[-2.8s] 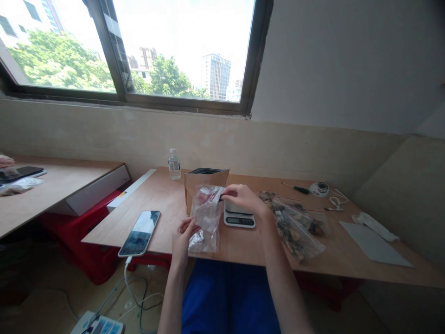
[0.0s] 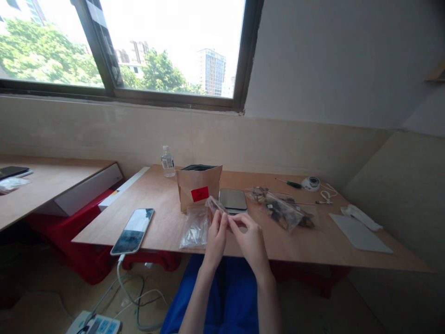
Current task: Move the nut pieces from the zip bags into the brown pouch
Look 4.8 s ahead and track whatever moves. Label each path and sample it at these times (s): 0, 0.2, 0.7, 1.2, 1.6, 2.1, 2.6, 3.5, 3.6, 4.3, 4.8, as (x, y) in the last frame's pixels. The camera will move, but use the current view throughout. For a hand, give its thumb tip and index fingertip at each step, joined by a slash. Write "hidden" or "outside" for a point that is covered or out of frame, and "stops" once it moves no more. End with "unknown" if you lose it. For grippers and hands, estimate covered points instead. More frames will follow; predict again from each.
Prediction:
clear zip bag: (221, 216) (222, 217) (224, 217) (247, 219) (222, 215) (199, 212) (199, 210) (192, 211) stops
brown nut pieces: hidden hidden hidden hidden hidden hidden hidden (212, 175) (212, 158) (200, 167) hidden
left hand: (226, 215)/(228, 219) (226, 216)/(227, 223) (230, 220)/(230, 228) (221, 216)/(229, 219) (211, 217)/(215, 210) (191, 215)/(195, 206) (192, 213)/(195, 205) (185, 216)/(190, 207) (185, 215)/(190, 207) (183, 215)/(187, 206) (184, 215)/(191, 206)
right hand: (230, 218)/(226, 223) (229, 221)/(226, 221) (234, 219)/(231, 222) (270, 211)/(268, 213) (244, 208)/(245, 200) (201, 209)/(195, 210) (196, 207)/(197, 199) (210, 174)/(210, 172) (211, 158)/(209, 155) (197, 169)/(198, 175) (201, 187)/(193, 190)

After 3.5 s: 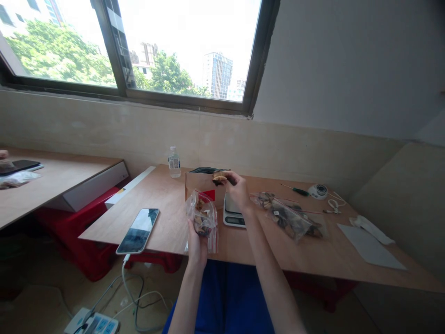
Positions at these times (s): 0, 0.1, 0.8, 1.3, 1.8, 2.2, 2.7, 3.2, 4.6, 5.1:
clear zip bag: (201, 214) (201, 214) (200, 213) (202, 213) (200, 212) (200, 212) (200, 215) (200, 215) (212, 210) (210, 211)
brown nut pieces: (221, 178) (222, 161) (208, 170) hidden hidden hidden hidden hidden hidden hidden
brown nut pieces: hidden hidden hidden hidden hidden hidden (207, 214) (220, 166) hidden hidden
left hand: (192, 218)/(196, 210) (191, 218)/(196, 209) (189, 217)/(194, 208) (191, 217)/(197, 208) (195, 216)/(202, 209) (193, 218)/(200, 211) (191, 218)/(202, 210) (185, 220)/(191, 209) (202, 218)/(202, 216) (198, 219)/(197, 218)
right hand: (220, 177)/(219, 175) (221, 162)/(219, 158) (205, 172)/(205, 178) (209, 190)/(201, 193) (203, 225)/(200, 212) (203, 226)/(199, 215) (205, 220)/(202, 218) (218, 170)/(220, 165) (208, 227)/(202, 218) (204, 227)/(201, 222)

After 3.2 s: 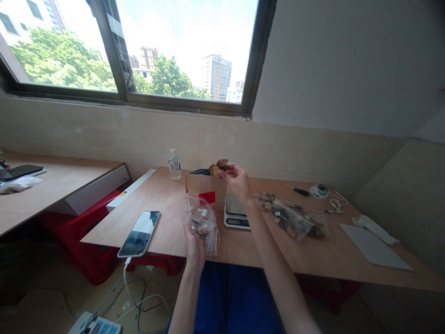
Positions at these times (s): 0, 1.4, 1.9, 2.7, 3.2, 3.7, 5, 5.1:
clear zip bag: (200, 217) (212, 212) (210, 213) (200, 209) (200, 209) (203, 209) (203, 226) (202, 225)
brown nut pieces: hidden (211, 220) (210, 219) (224, 173) (215, 175) hidden hidden hidden
left hand: (185, 222)/(192, 211) (203, 221)/(203, 218) (198, 221)/(197, 221) (191, 220)/(190, 223) (190, 220)/(189, 223) (194, 220)/(192, 223) (199, 227)/(201, 218) (204, 228)/(208, 222)
right hand: (217, 172)/(219, 167) (209, 229)/(203, 220) (204, 229)/(202, 224) (220, 176)/(221, 170) (209, 173)/(208, 175) (207, 174)/(208, 179) (291, 211)/(293, 211) (292, 213)/(292, 214)

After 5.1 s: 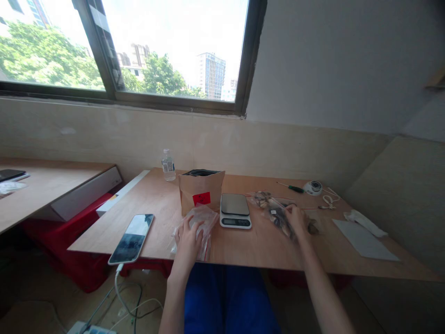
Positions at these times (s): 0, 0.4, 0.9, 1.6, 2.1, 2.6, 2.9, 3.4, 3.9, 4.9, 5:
clear zip bag: (197, 227) (199, 229) (195, 238) stops
clear zip bag: (285, 219) (274, 210) (215, 222) (218, 227) (220, 231) (221, 235) (221, 232) (229, 235) (228, 231) (210, 216) (206, 217)
left hand: (199, 230)/(203, 223) (211, 228)/(206, 221) (219, 220)/(222, 222) (222, 225)/(225, 230) (222, 226)/(224, 233) (220, 223)/(218, 235) (224, 225)/(223, 236) (227, 226)/(227, 238) (228, 228)/(227, 237) unknown
right hand: (286, 210)/(286, 211) (276, 206)/(275, 208) (223, 225)/(217, 227) (226, 228)/(221, 228) (224, 229)/(217, 229) (223, 232)/(216, 226) (227, 231)/(220, 227) (232, 227)/(227, 228) (233, 224)/(231, 228) (220, 210)/(214, 205) (212, 215)/(206, 207)

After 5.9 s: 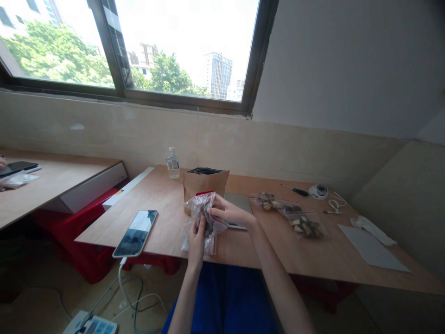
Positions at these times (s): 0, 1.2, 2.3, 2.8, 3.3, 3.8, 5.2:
clear zip bag: (206, 214) (201, 216) (199, 216) (199, 214) (202, 207) (201, 205) (200, 204)
brown nut pieces: (208, 212) (217, 154) hidden hidden hidden hidden hidden
left hand: (204, 217)/(203, 210) (191, 218)/(197, 216) (191, 219)/(197, 213) (196, 222)/(197, 212) (204, 220)/(201, 210) (200, 218)/(199, 213) (198, 220)/(197, 212)
right hand: (208, 211)/(202, 203) (217, 152)/(218, 151) (199, 176)/(195, 175) (212, 172)/(204, 173) (207, 214)/(200, 207) (206, 207)/(207, 201) (202, 216)/(195, 204)

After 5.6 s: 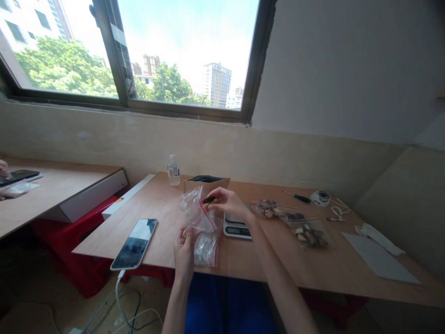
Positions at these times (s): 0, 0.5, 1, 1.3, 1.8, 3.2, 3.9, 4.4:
clear zip bag: (198, 212) (198, 211) (220, 219) (212, 233) (207, 235) stops
clear zip bag: (310, 236) (310, 236) (310, 236) (310, 236) (310, 236) (235, 237) (228, 241) (226, 237)
left hand: (193, 228)/(192, 223) (192, 228)/(189, 223) (207, 234)/(206, 225) (205, 231)/(202, 226) (194, 227)/(184, 218) (220, 227)/(219, 247) (228, 231)/(223, 245) (229, 233)/(223, 248)
right hand: (209, 205)/(209, 197) (215, 181)/(210, 177) (232, 197)/(228, 205) (222, 212)/(218, 219) (259, 222)/(258, 217) (241, 250)/(240, 248) (230, 244)/(228, 241) (237, 237)/(234, 242)

